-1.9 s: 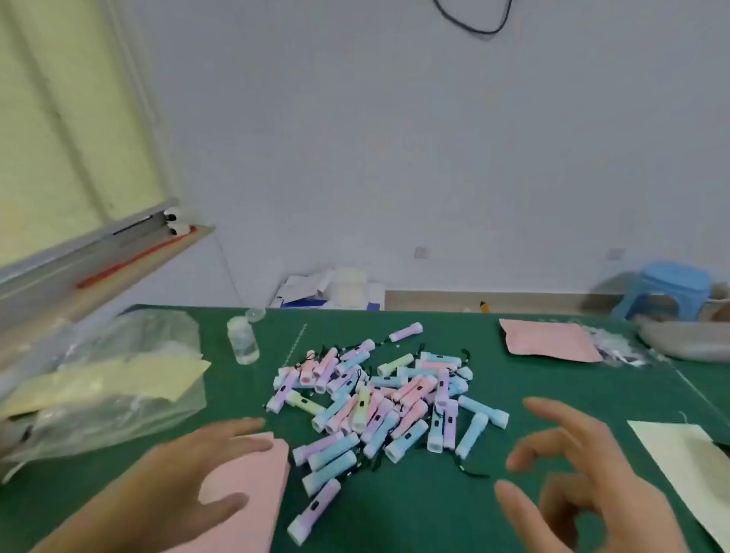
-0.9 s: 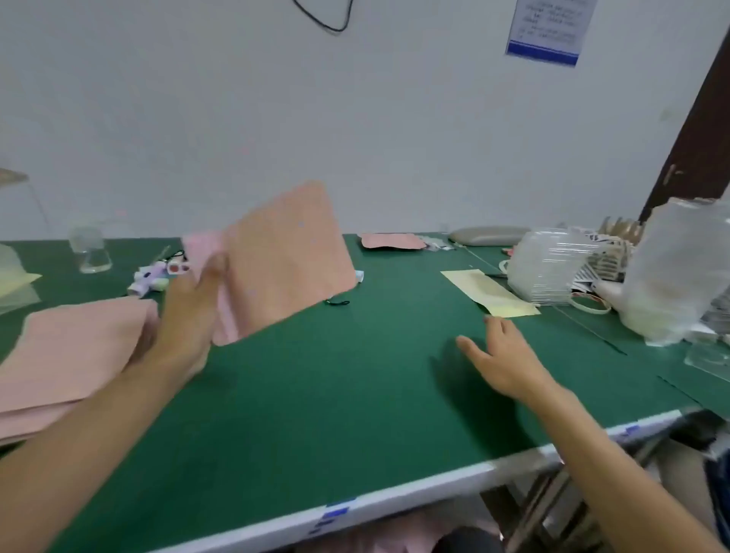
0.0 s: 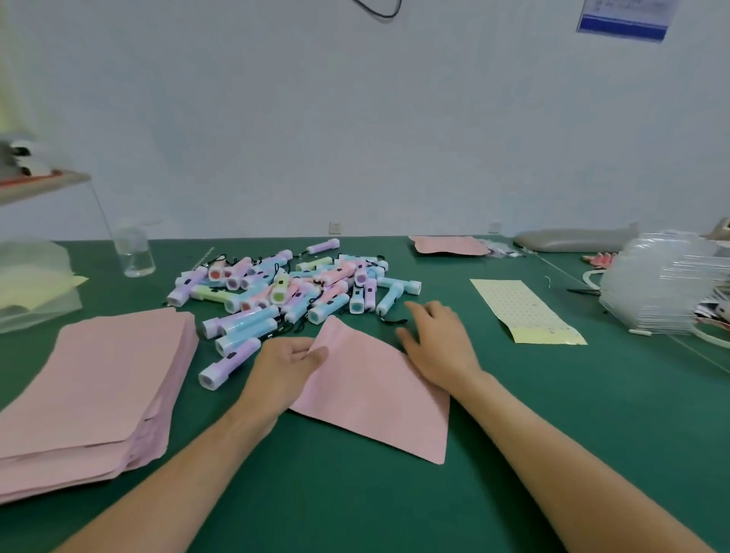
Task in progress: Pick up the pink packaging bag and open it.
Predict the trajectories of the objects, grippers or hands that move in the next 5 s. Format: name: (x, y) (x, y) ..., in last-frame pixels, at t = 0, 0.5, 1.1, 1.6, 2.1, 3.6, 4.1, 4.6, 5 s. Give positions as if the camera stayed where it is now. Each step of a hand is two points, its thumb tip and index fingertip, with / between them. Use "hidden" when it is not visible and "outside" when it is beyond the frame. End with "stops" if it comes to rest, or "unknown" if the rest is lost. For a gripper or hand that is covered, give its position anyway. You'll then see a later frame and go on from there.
pink packaging bag: (371, 388) (383, 386) (357, 406) (379, 324) (379, 327) (353, 270) (375, 276) (382, 291) (369, 298)
light blue flashlight-shaped curling iron: (389, 300) (427, 306) (454, 356) (443, 360) (434, 367) hidden hidden (442, 362) (441, 364)
left hand: (326, 345)/(340, 346) (353, 330)/(351, 316) (376, 343)/(376, 301) (367, 309)/(372, 301) (382, 311)/(389, 327) (374, 317)/(378, 310) (370, 314)/(375, 308) (382, 316)/(387, 313) (374, 315)/(372, 339)
right hand: (401, 326)/(408, 304) (458, 274)/(449, 279) (375, 323)/(382, 339) (400, 314)/(415, 320) (373, 343)/(381, 328) (382, 306)/(398, 335) (375, 304)/(393, 329) (387, 312)/(395, 334) (380, 313)/(402, 330)

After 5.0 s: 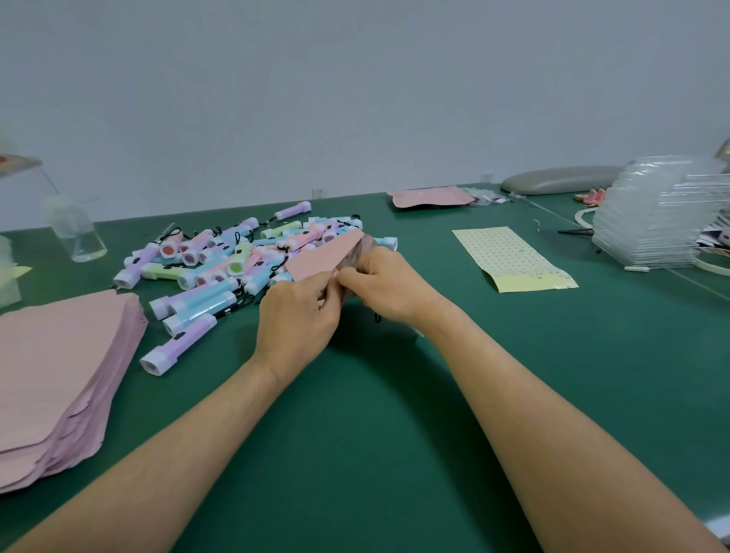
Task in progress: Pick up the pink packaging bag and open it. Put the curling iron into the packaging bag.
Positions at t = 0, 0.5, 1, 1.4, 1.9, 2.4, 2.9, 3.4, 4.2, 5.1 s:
pink packaging bag: (327, 258) (325, 259) (318, 256) (326, 253) (322, 241) (338, 238) (328, 248) (337, 248) (348, 248) (331, 235)
light blue flashlight-shaped curling iron: (411, 324) hidden hidden hidden (447, 283) (439, 283) stops
left hand: (336, 277)/(335, 303) (336, 281)/(348, 280) (324, 271)/(330, 282) (341, 296)/(341, 299) (298, 260)/(314, 272) (332, 277)/(338, 273) (345, 291)/(331, 304) (336, 279)/(325, 307) (311, 270)/(307, 294) (334, 287)/(339, 276)
right hand: (342, 274)/(368, 290) (352, 271)/(359, 302) (340, 272)/(362, 297) (352, 277)/(380, 306) (382, 277)/(400, 276) (341, 268)/(352, 297) (346, 274)/(367, 300) (361, 280)/(367, 304) (386, 273)/(393, 287) (350, 274)/(365, 263)

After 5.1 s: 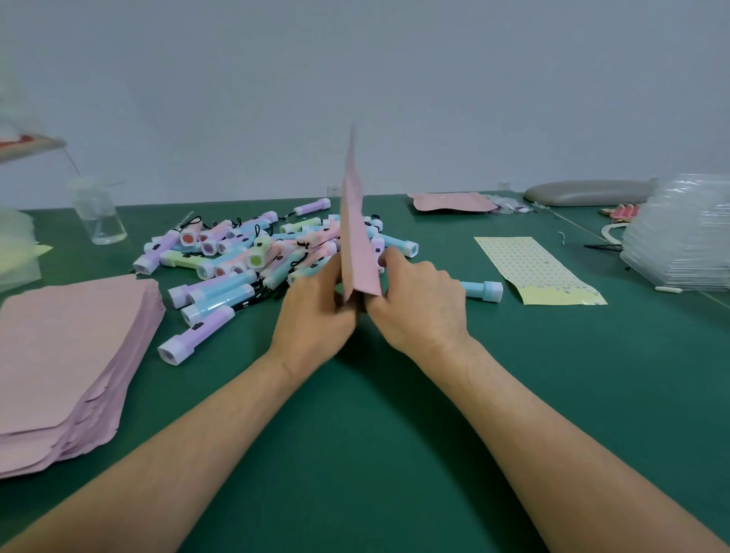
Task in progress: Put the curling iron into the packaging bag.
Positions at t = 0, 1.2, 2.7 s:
pink packaging bag: (357, 234) (323, 257) (320, 262)
left hand: (357, 288)/(363, 277) (339, 278)/(343, 253) (332, 242)/(355, 249)
right hand: (374, 275)/(389, 264) (403, 287)/(382, 267) (328, 300)/(318, 311)

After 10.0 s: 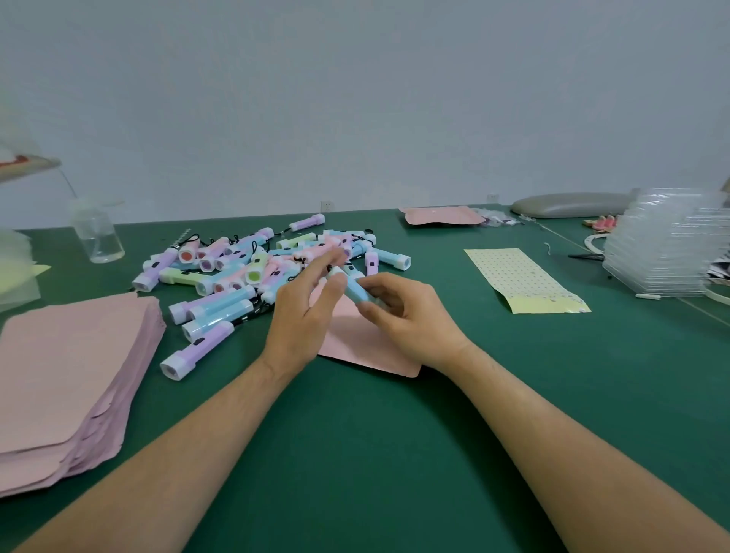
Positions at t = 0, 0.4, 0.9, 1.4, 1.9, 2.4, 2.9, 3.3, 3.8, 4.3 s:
pink packaging bag: (359, 336) (359, 336) (359, 336) (359, 336) (359, 336) (361, 329) (353, 326) (342, 320) (327, 314) (329, 318)
light blue flashlight-shaped curling iron: (356, 291) (348, 282) (358, 286) (354, 288) (367, 319) (403, 266) (441, 253) (431, 274) (427, 268) (423, 273)
left hand: (342, 275)/(345, 252) (355, 275)/(364, 272) (356, 276)/(362, 272) (358, 271)/(368, 281) (382, 311)/(374, 285) (408, 348)/(368, 263) (411, 360)/(387, 302) (388, 328)/(371, 295) (400, 344)/(379, 303) (408, 355)/(372, 301)
right hand: (364, 303)/(358, 289) (351, 302)/(362, 276) (350, 316)/(374, 271) (341, 317)/(363, 279) (356, 291)/(383, 305) (410, 243)/(416, 265) (465, 237)/(447, 253) (452, 255)/(440, 269) (440, 252)/(430, 264) (441, 252)/(431, 272)

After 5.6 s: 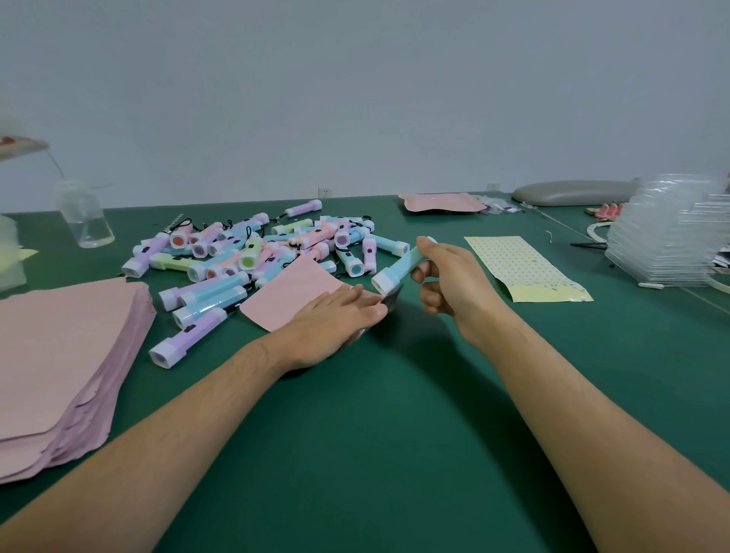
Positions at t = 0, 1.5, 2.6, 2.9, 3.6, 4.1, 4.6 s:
pink packaging bag: (310, 299) (319, 261) (311, 247) (322, 241) (353, 256) (349, 239) (370, 244)
light blue flashlight-shaped curling iron: (401, 268) (389, 279) (355, 260) (359, 265) hidden hidden hidden
left hand: (382, 308)/(373, 319) (351, 277)/(355, 286) (336, 265)/(336, 270) (329, 260)/(332, 257) (346, 260)/(347, 258) (332, 240)/(334, 240) (358, 237)/(362, 238)
right hand: (421, 240)/(421, 267) (397, 250)/(414, 278) (374, 260)/(380, 257) (378, 269)/(381, 266) (349, 300)/(352, 309) (384, 293)/(357, 267) (367, 316)/(362, 284)

